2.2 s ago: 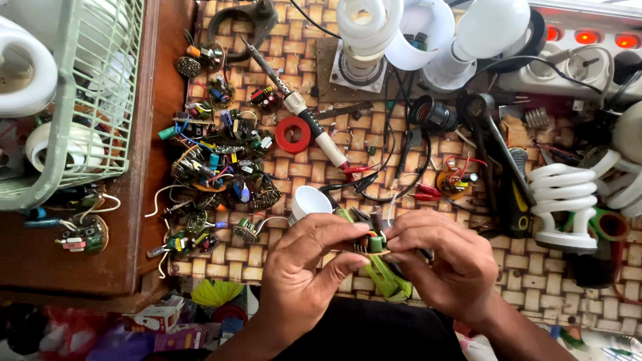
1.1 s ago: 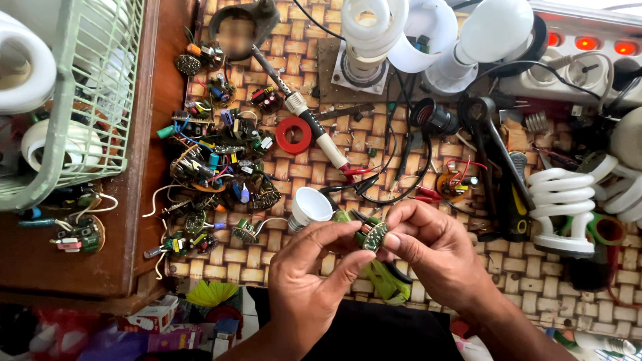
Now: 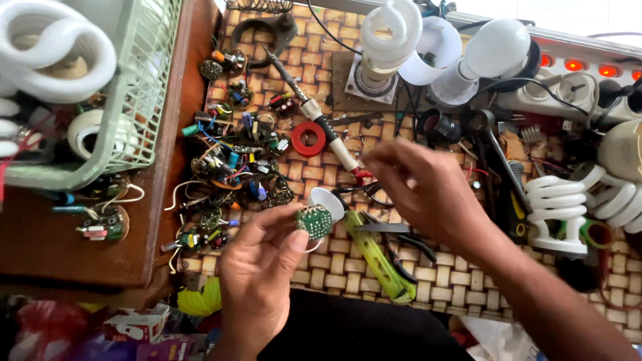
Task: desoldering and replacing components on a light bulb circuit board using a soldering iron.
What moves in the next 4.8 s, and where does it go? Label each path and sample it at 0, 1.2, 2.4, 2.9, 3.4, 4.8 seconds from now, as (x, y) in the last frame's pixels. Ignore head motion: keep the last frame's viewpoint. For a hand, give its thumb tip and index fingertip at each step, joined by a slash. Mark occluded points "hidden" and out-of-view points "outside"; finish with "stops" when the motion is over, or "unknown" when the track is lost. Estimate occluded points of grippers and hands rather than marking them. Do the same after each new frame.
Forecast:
small round green circuit board: (314, 221) (299, 228) (322, 223) (336, 223) (344, 223) (345, 218)
soldering iron with white collar: (310, 109) (316, 106) (365, 199) (371, 195) (368, 195) (374, 185)
left hand: (306, 240)/(301, 211) (288, 246)/(288, 213) (312, 240)/(310, 218) (332, 245)/(325, 210) (345, 242)/(332, 212) (344, 236)/(334, 217)
right hand: (371, 168)/(363, 164) (318, 116)/(325, 124) (343, 236)/(345, 220) (353, 225)/(352, 214) (358, 224)/(356, 211) (359, 210)/(357, 198)

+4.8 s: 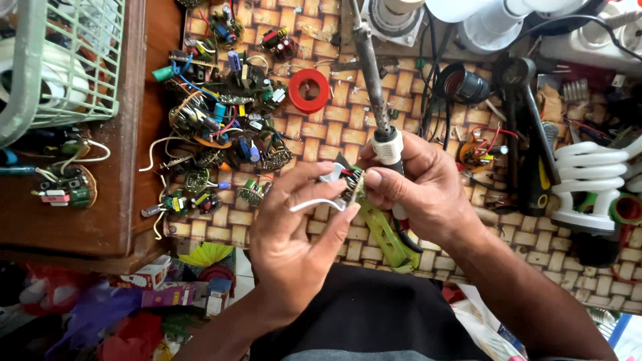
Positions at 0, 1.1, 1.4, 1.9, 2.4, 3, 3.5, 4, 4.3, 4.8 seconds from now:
small round green circuit board: (352, 186) (358, 188) (366, 195) (357, 186) (347, 190) (352, 193) (361, 197) (351, 202) (350, 206) (322, 198)
soldering iron with white collar: (387, 146) (386, 150) (389, 152) (386, 154) (386, 158) (430, 146) (433, 159) (428, 161) (424, 169) (415, 172)
left hand: (350, 206)/(340, 185) (354, 213)/(351, 200) (360, 232)/(364, 213) (354, 212)/(347, 189) (370, 212)/(335, 170) (354, 217)/(354, 167) (345, 208)/(370, 178) (329, 200)/(365, 184) (335, 204)/(364, 189) (330, 210)/(349, 184)
right hand: (368, 176)/(365, 161) (372, 180)/(364, 162) (378, 184)/(366, 160) (379, 187)/(368, 172) (369, 192)/(365, 173) (392, 166)/(399, 153) (391, 174)/(397, 182) (390, 178)/(394, 187) (385, 185)/(393, 192) (374, 191)/(386, 189)

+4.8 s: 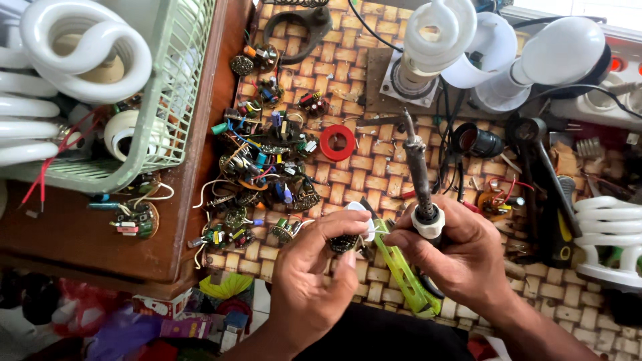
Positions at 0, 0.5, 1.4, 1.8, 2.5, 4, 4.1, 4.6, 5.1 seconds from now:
small round green circuit board: (343, 243) (344, 246) (287, 230) (291, 232) (297, 236) (306, 236) stops
soldering iron with white collar: (428, 222) (425, 212) (433, 249) (430, 248) (432, 248) (438, 249) (438, 249) (441, 247) (443, 246)
left hand: (350, 254)/(367, 232) (349, 258)/(357, 227) (310, 244)/(281, 245) (311, 246)/(290, 249) (317, 252)/(295, 258) (326, 249)/(302, 255) (326, 248)/(302, 255) (327, 246)/(299, 249) (329, 247)/(299, 247)
right hand: (390, 238)/(401, 236) (389, 227)/(398, 231) (423, 260)/(433, 229) (421, 259)/(429, 233) (424, 260)/(431, 230) (427, 259)/(437, 231) (425, 259)/(434, 231) (425, 259)/(439, 226) (425, 260)/(442, 225)

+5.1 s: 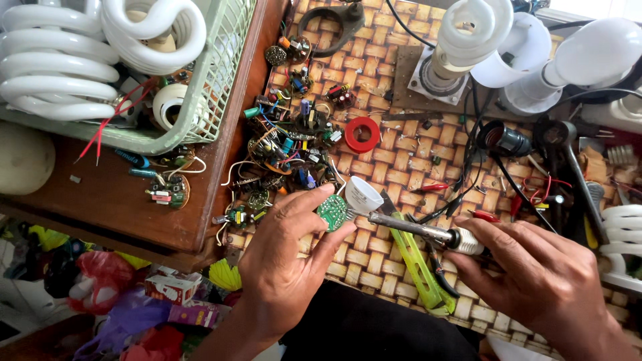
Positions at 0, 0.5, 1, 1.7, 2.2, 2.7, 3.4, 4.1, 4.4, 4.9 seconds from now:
small round green circuit board: (332, 212) (332, 211) (333, 212) (335, 196) (319, 197) (321, 207) (316, 217) (322, 209) (326, 210) (329, 208)
soldering iron with white collar: (465, 241) (466, 241) (464, 239) (464, 229) (490, 211) (489, 208) (447, 227) (438, 232) stops
left hand: (354, 229)/(327, 226) (352, 228)/(325, 225) (347, 228)/(332, 232) (337, 224)/(339, 202) (340, 203)/(307, 180) (335, 217)/(306, 192) (322, 235)/(309, 201) (332, 226)/(309, 199) (336, 231)/(315, 200) (337, 228)/(314, 198)
right hand: (446, 254)/(466, 219) (449, 254)/(467, 220) (446, 254)/(465, 218) (445, 243)/(468, 216) (472, 218)/(492, 193) (478, 222)/(492, 194) (446, 230)/(442, 207) (431, 237)/(436, 217) (431, 236)/(436, 215) (433, 250)/(438, 216)

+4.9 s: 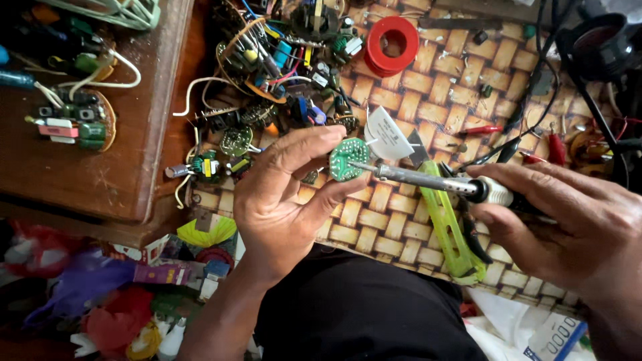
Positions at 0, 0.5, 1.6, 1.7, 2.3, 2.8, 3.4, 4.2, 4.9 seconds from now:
small round green circuit board: (349, 159) (353, 161) (354, 169) stops
soldering iron with white collar: (491, 192) (484, 191) (481, 201) (478, 201) (479, 201) (479, 201) (478, 200) (486, 200) (480, 200)
left hand: (358, 188)/(329, 143) (358, 187)/(337, 147) (350, 186)/(343, 155) (353, 186)/(342, 154) (351, 186)/(344, 152) (359, 192)/(344, 154) (355, 187)/(345, 149) (364, 192)/(344, 146) (362, 194)/(340, 150)
right hand: (477, 215)/(486, 171) (468, 211)/(476, 171) (460, 215)/(481, 182) (460, 217)/(479, 188) (462, 221)/(483, 184) (461, 218)/(482, 179) stops

